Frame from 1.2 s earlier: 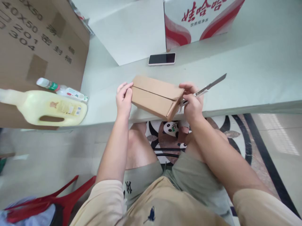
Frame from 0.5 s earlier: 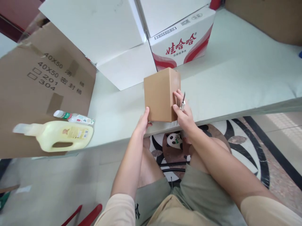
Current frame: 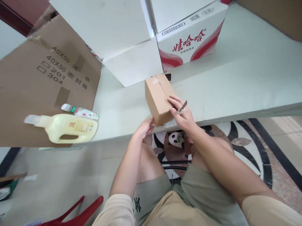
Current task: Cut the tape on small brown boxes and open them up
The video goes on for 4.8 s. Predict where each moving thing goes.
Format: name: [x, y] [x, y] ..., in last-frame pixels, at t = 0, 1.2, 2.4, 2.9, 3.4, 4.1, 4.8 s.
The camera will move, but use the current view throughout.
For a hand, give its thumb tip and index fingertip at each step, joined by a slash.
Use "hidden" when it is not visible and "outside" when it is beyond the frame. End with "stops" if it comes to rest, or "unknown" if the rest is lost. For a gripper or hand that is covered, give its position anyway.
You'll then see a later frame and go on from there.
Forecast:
small brown cardboard box: [160, 99] [170, 115] [173, 118] [171, 118] [170, 115] [171, 115] [158, 118]
white utility knife: [182, 108] [198, 95] [174, 106] [168, 108] [179, 102] [188, 97] [183, 99]
left hand: [153, 115]/[156, 122] [161, 98]/[159, 93] [154, 97]/[160, 93] [154, 98]/[159, 93] [153, 98]/[159, 93] [152, 99]/[156, 93] [138, 112]/[143, 114]
right hand: [170, 109]/[165, 101] [198, 93]/[199, 85] [162, 101]/[160, 102] [159, 104]/[158, 104] unknown

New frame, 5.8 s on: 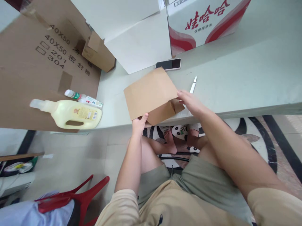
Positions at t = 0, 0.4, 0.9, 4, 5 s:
small brown cardboard box: [152, 96] [156, 97] [156, 94] [147, 108] [226, 46]
left hand: [147, 112]/[144, 109] [146, 113]/[145, 109] [150, 106]/[145, 102] [120, 119]/[124, 115] [128, 126]/[131, 120]
right hand: [175, 92]/[172, 92] [167, 111]/[167, 102] [169, 103]/[172, 92] [167, 104]/[170, 106] unknown

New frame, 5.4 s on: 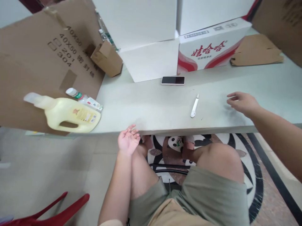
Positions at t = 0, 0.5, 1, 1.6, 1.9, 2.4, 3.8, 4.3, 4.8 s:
small brown cardboard box: hidden [121, 52] [121, 52] [123, 51] [120, 65] [161, 93] [163, 102] [167, 108] [146, 97]
small brown cardboard box: [107, 59] [107, 59] [107, 59] [107, 60] [100, 76] [100, 92] stops
left hand: [129, 130]/[133, 125] [128, 104]/[131, 99] [117, 107]/[117, 102] [116, 106]/[119, 101] [117, 105]/[119, 100] [112, 106]/[113, 103] [151, 105]/[140, 88] [160, 124]/[159, 107] [135, 100]/[139, 99]
right hand: [227, 102]/[225, 99] [170, 90]/[166, 90] [113, 77]/[109, 74] [109, 66]/[107, 61] [103, 74]/[104, 73] [148, 93]/[144, 90] [185, 100]/[188, 91] [184, 96]/[185, 92] [173, 104]/[170, 99]

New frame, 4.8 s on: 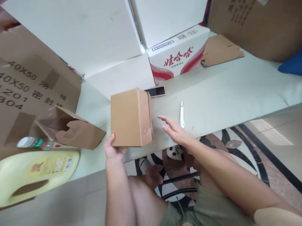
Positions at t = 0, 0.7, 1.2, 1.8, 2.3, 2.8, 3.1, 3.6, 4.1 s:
small brown cardboard box: [131, 118] [149, 118] [146, 120] [154, 120] [158, 116] [160, 116] [157, 116] [143, 115] [150, 117]
white utility knife: [182, 115] [182, 115] [181, 112] [208, 127] [189, 143] [180, 152] [206, 169] [179, 116] [176, 116]
left hand: [116, 131]/[122, 125] [148, 137]/[152, 124] [148, 137]/[153, 125] [167, 141]/[166, 128] [171, 139]/[167, 134] [170, 137]/[168, 134] [167, 138]/[162, 133] [126, 131]/[117, 129] [130, 133]/[131, 128]
right hand: [161, 125]/[156, 116] [168, 122]/[162, 115] [184, 119]/[181, 113] [201, 116]/[199, 118] [179, 133]/[177, 134] [174, 136]/[175, 142] [191, 146]/[189, 148] [183, 123]/[179, 112] [163, 133]/[162, 120]

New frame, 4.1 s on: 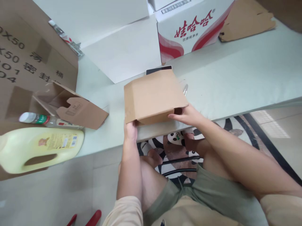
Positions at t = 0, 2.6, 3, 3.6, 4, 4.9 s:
small brown cardboard box: [155, 97] [149, 98] [171, 102] outside outside outside
small brown cardboard box: [72, 105] [72, 105] [72, 105] [72, 105] [72, 105] [62, 111]
left hand: [132, 114]/[133, 110] [128, 112]/[125, 107] [138, 116]/[140, 113] [138, 114]/[137, 109] [143, 111]/[143, 108] [86, 134]/[82, 134]
right hand: [168, 116]/[167, 103] [193, 90]/[189, 90] [191, 98]/[190, 96] outside [246, 50]/[228, 68] [77, 113]/[75, 113]

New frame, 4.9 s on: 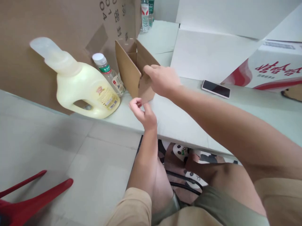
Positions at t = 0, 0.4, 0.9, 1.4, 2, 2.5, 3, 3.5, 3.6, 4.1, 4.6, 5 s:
small brown cardboard box: [136, 70] [197, 111] [217, 120] [186, 101] [226, 102] [243, 111] [248, 112] [246, 114] [249, 115] [248, 113] stops
white utility knife: [239, 122] [239, 122] [239, 122] [239, 122] [239, 122] [239, 122] [237, 120] outside outside [286, 141] [273, 140] [269, 147]
left hand: [143, 104]/[141, 102] [158, 104]/[163, 95] [193, 103]/[183, 93] [167, 91]/[168, 88] [191, 106]/[192, 106] [207, 114]/[202, 101] [230, 127]/[238, 119] [232, 129]/[240, 121] [236, 133]/[243, 123] [240, 136]/[247, 124] [246, 146]/[247, 128] [242, 144]/[245, 130]
right hand: [147, 80]/[145, 79] [230, 119]/[246, 106] [242, 124]/[231, 123] [236, 122]/[223, 110] [251, 141]/[265, 116] [239, 137]/[236, 124] [228, 125]/[225, 124] [281, 131]/[282, 120] [295, 132]/[294, 129] [265, 126]/[255, 121] [257, 124]/[248, 122] [256, 128]/[250, 131]

